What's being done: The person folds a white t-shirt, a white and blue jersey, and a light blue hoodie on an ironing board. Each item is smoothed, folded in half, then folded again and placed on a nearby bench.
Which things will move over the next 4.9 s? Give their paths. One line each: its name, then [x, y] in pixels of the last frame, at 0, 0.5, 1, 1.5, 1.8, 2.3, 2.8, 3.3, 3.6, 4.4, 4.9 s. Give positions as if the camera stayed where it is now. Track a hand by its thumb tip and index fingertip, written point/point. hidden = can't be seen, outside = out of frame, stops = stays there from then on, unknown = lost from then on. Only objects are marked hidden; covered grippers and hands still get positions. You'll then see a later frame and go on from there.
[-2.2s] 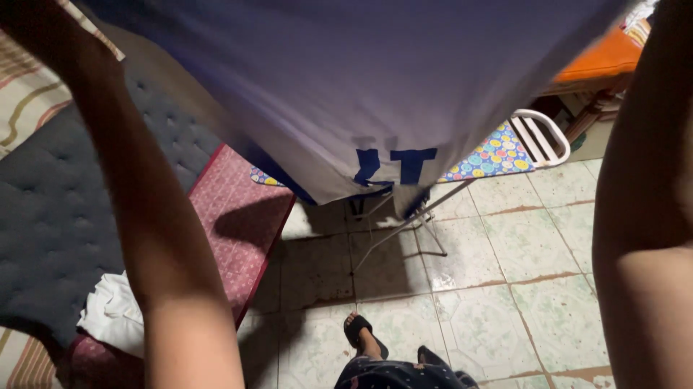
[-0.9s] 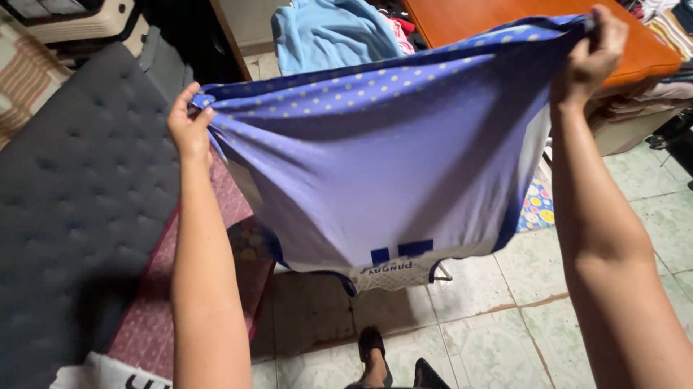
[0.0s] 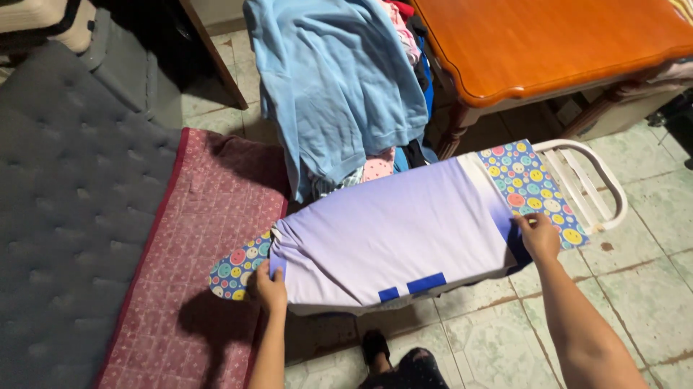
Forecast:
white and blue number 17 jersey: [390, 221] [399, 233] [383, 211] [378, 221] [376, 223] [382, 227] [389, 234] [403, 254] [406, 255] [387, 224] [393, 227]
left hand: [281, 269]/[269, 260] [258, 275]/[260, 264] [252, 210]/[243, 201] [285, 244]/[276, 244] [262, 246]/[260, 247] [260, 267]/[250, 269] [343, 310]/[339, 308] [385, 370]/[381, 365] [379, 376]/[376, 386] [336, 281]/[323, 274] [360, 325]/[337, 290]
right hand: [513, 217]/[526, 221] [545, 203]/[534, 207] [517, 146]/[516, 143] [483, 192]/[491, 195] [462, 227]/[466, 235] [488, 236]/[486, 244] [476, 294]/[480, 298] [489, 309]/[494, 311] [505, 323]/[506, 320] [466, 236]/[469, 228] [468, 278]/[476, 231]

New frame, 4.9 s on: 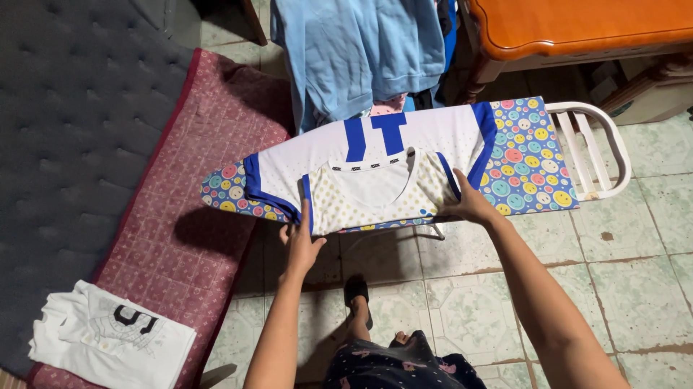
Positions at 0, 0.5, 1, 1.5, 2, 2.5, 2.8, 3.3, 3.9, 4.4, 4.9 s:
white and blue number 17 jersey: [370, 151] [369, 152] [379, 124] [447, 50] [579, 12] outside [605, 88] [479, 156] [435, 166] [427, 173] [434, 169]
left hand: [324, 241]/[305, 203] [294, 223]/[306, 208] [263, 107]/[273, 86] outside outside outside outside [368, 81]/[377, 83] [294, 109]/[305, 115] [316, 135]/[325, 123] [374, 230]/[360, 194]
right hand: [439, 213]/[456, 169] [455, 206]/[451, 192] [517, 134]/[518, 116] outside outside outside [607, 215]/[614, 198] [401, 258]/[403, 240] [319, 264]/[323, 255] [311, 261]/[318, 254] [376, 247]/[378, 243]

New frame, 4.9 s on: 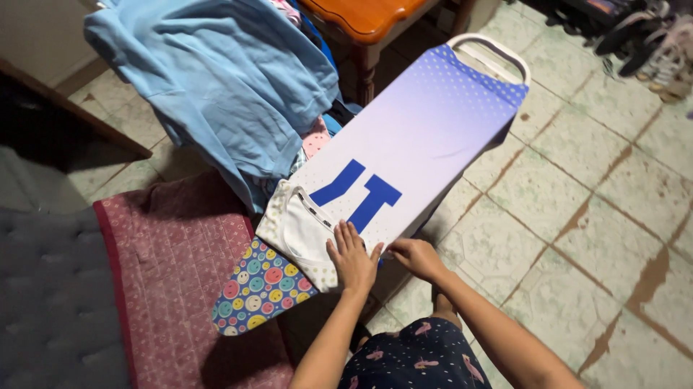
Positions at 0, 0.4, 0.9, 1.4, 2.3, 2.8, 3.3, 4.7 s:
white and blue number 17 jersey: [388, 162] [401, 154] [398, 158] [402, 158] [444, 164] [454, 175] [414, 161] [394, 169]
left hand: [379, 242]/[347, 222] [347, 257]/[325, 255] [305, 309]/[308, 296] [362, 310]/[356, 308] [353, 319]/[346, 319] [371, 337]/[361, 337] [322, 330]/[315, 318] [328, 217]/[313, 208]
right hand: [391, 253]/[389, 249] [454, 176]/[453, 171] [525, 84]/[539, 87] [519, 106]/[520, 112] [589, 93]/[589, 98] [608, 93]/[603, 102] [542, 50]/[537, 49] [461, 81]/[457, 73]

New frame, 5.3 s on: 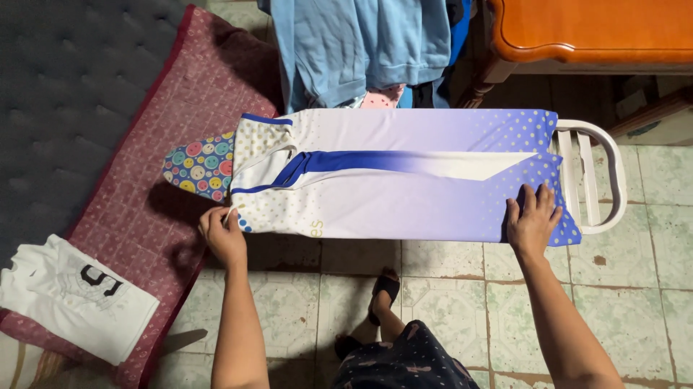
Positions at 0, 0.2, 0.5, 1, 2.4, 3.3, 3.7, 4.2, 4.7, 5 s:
white and blue number 17 jersey: [395, 175] [396, 177] [395, 175] [396, 176] [404, 175] [404, 178] [414, 158] [410, 175] [403, 168] [404, 168]
left hand: [237, 213]/[230, 213] [237, 203]/[232, 204] [233, 207]/[219, 197] [367, 201]/[360, 178] [298, 115]/[284, 105] [308, 95]/[306, 98] [293, 56]/[294, 56] [315, 110]/[318, 106] [314, 142]/[311, 137] [313, 130]/[309, 123]
right hand: [510, 202]/[527, 187] [512, 201]/[528, 187] [514, 203]/[532, 186] [382, 209]/[381, 186] [541, 107]/[551, 108] [543, 90]/[543, 85] [571, 46]/[568, 40] [562, 104]/[557, 102] [559, 159]/[558, 152] [568, 143]/[570, 134]

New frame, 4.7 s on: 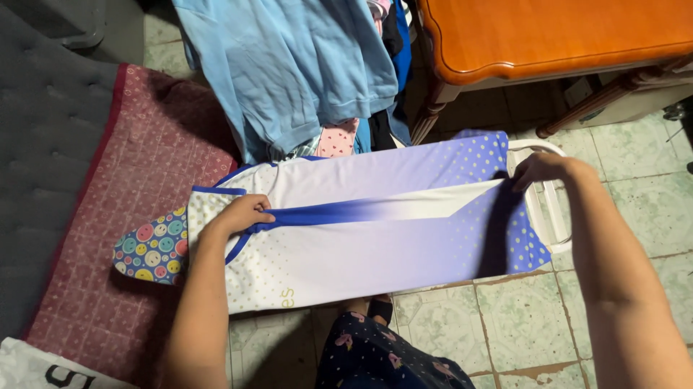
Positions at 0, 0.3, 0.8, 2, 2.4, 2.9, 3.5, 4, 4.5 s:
white and blue number 17 jersey: [368, 227] [369, 227] [363, 229] [354, 228] [350, 221] [365, 226] [366, 235] [381, 242] [375, 204]
left hand: [272, 221]/[268, 216] [270, 207]/[264, 200] [234, 270]/[228, 261] [185, 276]/[177, 279] [176, 268]/[141, 270] [211, 187]/[199, 186] [206, 184]/[201, 198] [260, 177]/[253, 201] [247, 134]/[247, 133]
right hand: [517, 191]/[515, 181] [522, 175]/[523, 163] [464, 223]/[476, 203] [480, 217]/[498, 197] [495, 212]/[513, 198] [497, 140]/[509, 137] [478, 135]/[491, 144] [472, 144]/[485, 138] [500, 81]/[498, 76]

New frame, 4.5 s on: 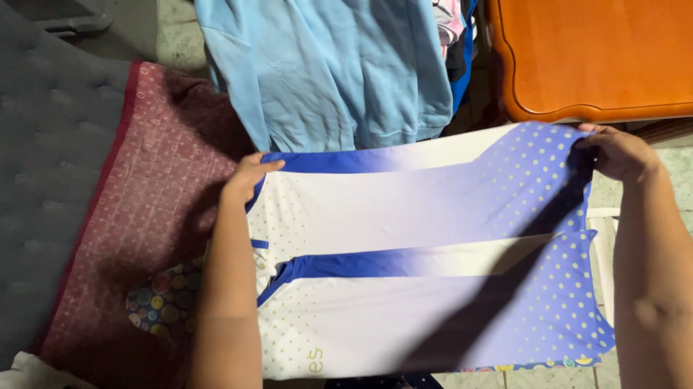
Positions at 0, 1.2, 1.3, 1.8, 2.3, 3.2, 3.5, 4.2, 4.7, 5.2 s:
white and blue number 17 jersey: [417, 259] [418, 319] [414, 314] [422, 302] [414, 310] [390, 297] [387, 286] [384, 292] [400, 292] [407, 300]
left hand: [282, 164]/[281, 161] [273, 332]/[271, 325] [277, 347]/[278, 341] [294, 347]/[297, 343] [273, 365]/[288, 354] [197, 239]/[211, 241] [224, 224]/[214, 218] [234, 266]/[223, 245] [298, 329]/[297, 305] [312, 356]/[311, 345]
right hand: [579, 136]/[577, 129] [655, 285]/[654, 278] [633, 301]/[635, 294] [616, 332]/[616, 326] [615, 350]/[610, 343] [282, 373]/[272, 347] [279, 346]/[268, 327] [275, 350]/[276, 328] [427, 305]/[445, 286] [603, 323]/[606, 336]

